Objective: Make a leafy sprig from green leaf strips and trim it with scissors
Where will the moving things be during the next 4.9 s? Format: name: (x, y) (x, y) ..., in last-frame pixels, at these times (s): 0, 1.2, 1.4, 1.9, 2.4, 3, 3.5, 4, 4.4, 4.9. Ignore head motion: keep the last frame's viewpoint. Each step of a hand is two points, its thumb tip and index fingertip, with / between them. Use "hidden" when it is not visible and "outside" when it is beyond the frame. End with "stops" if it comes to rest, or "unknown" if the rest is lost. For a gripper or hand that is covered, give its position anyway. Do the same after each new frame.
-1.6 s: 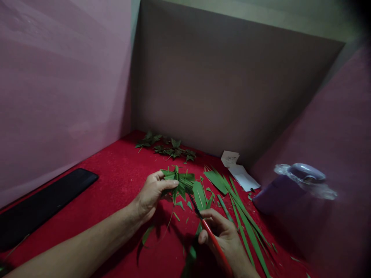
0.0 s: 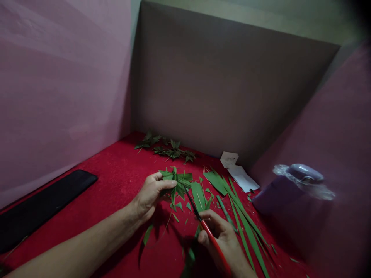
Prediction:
folded green leaf sprig: (176, 182) (176, 180) (177, 181) (183, 186) (185, 193) (184, 196) (185, 198) (187, 199) (187, 201) (187, 202)
left hand: (178, 182)/(173, 181) (176, 181)/(177, 181) (177, 183)/(179, 182) (182, 189)/(183, 185) (180, 180)/(182, 183) (183, 190)/(180, 187) (185, 190)/(181, 191) (186, 192)/(182, 193) stops
right hand: (197, 233)/(198, 221) (200, 234)/(197, 218) (200, 234)/(197, 218) (202, 227)/(201, 215) (205, 224)/(202, 213) (207, 230)/(200, 216) (216, 233)/(199, 219) (219, 235)/(199, 222) (217, 231)/(197, 224) (211, 230)/(196, 227)

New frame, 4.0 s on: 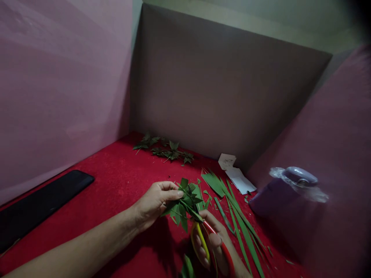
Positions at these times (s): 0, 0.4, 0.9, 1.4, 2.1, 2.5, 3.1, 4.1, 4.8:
folded green leaf sprig: (185, 201) (185, 202) (185, 204) (185, 205) (185, 204) (187, 206) (187, 207) (184, 205) (181, 206)
right hand: (217, 237)/(197, 224) (215, 233)/(195, 227) (209, 232)/(194, 229) (202, 230)/(193, 226) (200, 237)/(195, 219) (202, 236)/(193, 217) (197, 232)/(193, 220) (206, 238)/(195, 224) (199, 241)/(193, 225)

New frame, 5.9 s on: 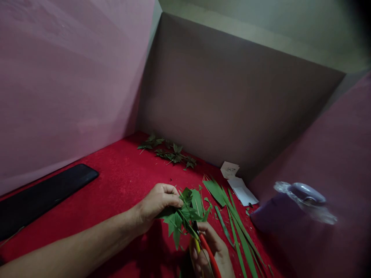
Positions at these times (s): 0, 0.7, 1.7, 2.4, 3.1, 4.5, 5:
folded green leaf sprig: (181, 214) (183, 215) (183, 216) (185, 218) (183, 220) (184, 226) (187, 238)
red and yellow handled scissors: (201, 242) (202, 242) (202, 243) (203, 243) (207, 237) (199, 222) (201, 249)
left hand: (183, 204)/(177, 203) (185, 205)/(179, 204) (185, 207)/(179, 207) (185, 209)/(179, 209) (185, 211)/(180, 209) (190, 215)/(187, 212) (194, 213)/(195, 209)
right hand: (200, 250)/(191, 232) (199, 249)/(193, 234) (198, 249)/(192, 233) (205, 253)/(193, 236) (200, 237)/(198, 229) (205, 222)/(198, 219) (201, 227)/(207, 237)

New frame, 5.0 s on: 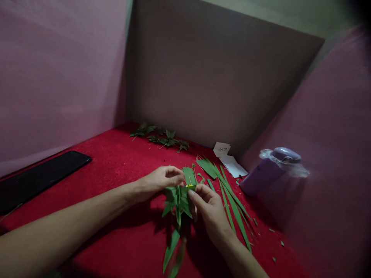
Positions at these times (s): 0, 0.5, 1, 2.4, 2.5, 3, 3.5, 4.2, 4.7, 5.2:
folded green leaf sprig: (177, 200) (186, 183) (187, 183) (189, 184) (189, 183) (186, 185) (185, 186) (185, 186) (185, 184) (181, 165)
left hand: (182, 178)/(185, 177) (185, 191)/(190, 185) (186, 194)/(192, 186) (187, 193)/(191, 187) (188, 192)/(192, 186) (186, 186)/(187, 181) (185, 187)/(185, 183) (185, 186)/(186, 182) (186, 192)/(189, 188) (185, 169)/(183, 171)
right hand: (190, 189)/(195, 197) (197, 184)/(199, 190) (199, 183)/(198, 189) (194, 186)/(194, 193) (194, 187)/(193, 193) (190, 191)/(188, 193) (188, 193)/(187, 196) (189, 192)/(187, 194) (191, 191)/(190, 194) (177, 194)/(175, 201)

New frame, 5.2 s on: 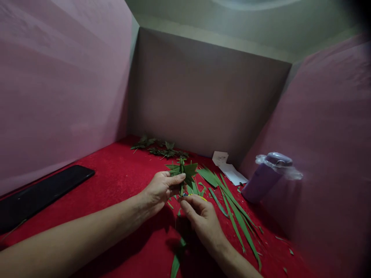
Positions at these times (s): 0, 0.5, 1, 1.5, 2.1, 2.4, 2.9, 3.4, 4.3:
folded green leaf sprig: (183, 172) (186, 168) (188, 178) (187, 180) (186, 181) (186, 182) (187, 181) (184, 176) (184, 175)
left hand: (187, 175)/(185, 178) (193, 178)/(188, 177) (192, 190)/(190, 187) (190, 194)/(188, 189) (189, 193)/(188, 191) (190, 194)/(188, 193) (190, 193)/(188, 193) (188, 188)/(186, 189) (190, 185)/(187, 186)
right hand: (181, 202)/(179, 209) (180, 194)/(185, 204) (183, 201)/(182, 213) (183, 204)/(186, 216) (183, 207)/(191, 218) (183, 208)/(190, 219) (183, 209)/(189, 221) (181, 209)/(188, 223) (179, 208)/(171, 212)

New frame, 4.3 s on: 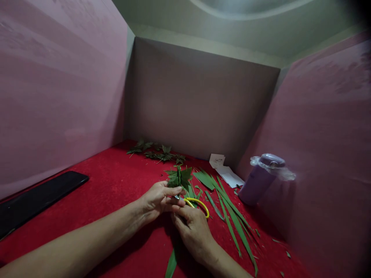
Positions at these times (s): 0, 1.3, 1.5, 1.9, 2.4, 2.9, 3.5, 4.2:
folded green leaf sprig: (179, 178) (178, 176) (179, 176) (185, 181) (191, 180) stops
left hand: (185, 189)/(182, 190) (178, 182)/(177, 185) (177, 182)/(176, 185) (182, 187)/(182, 189) (189, 185)/(188, 187) stops
right hand: (174, 212)/(166, 217) (189, 190)/(186, 190) (188, 189)/(185, 189) (217, 152)/(214, 156) (207, 156)/(208, 159) stops

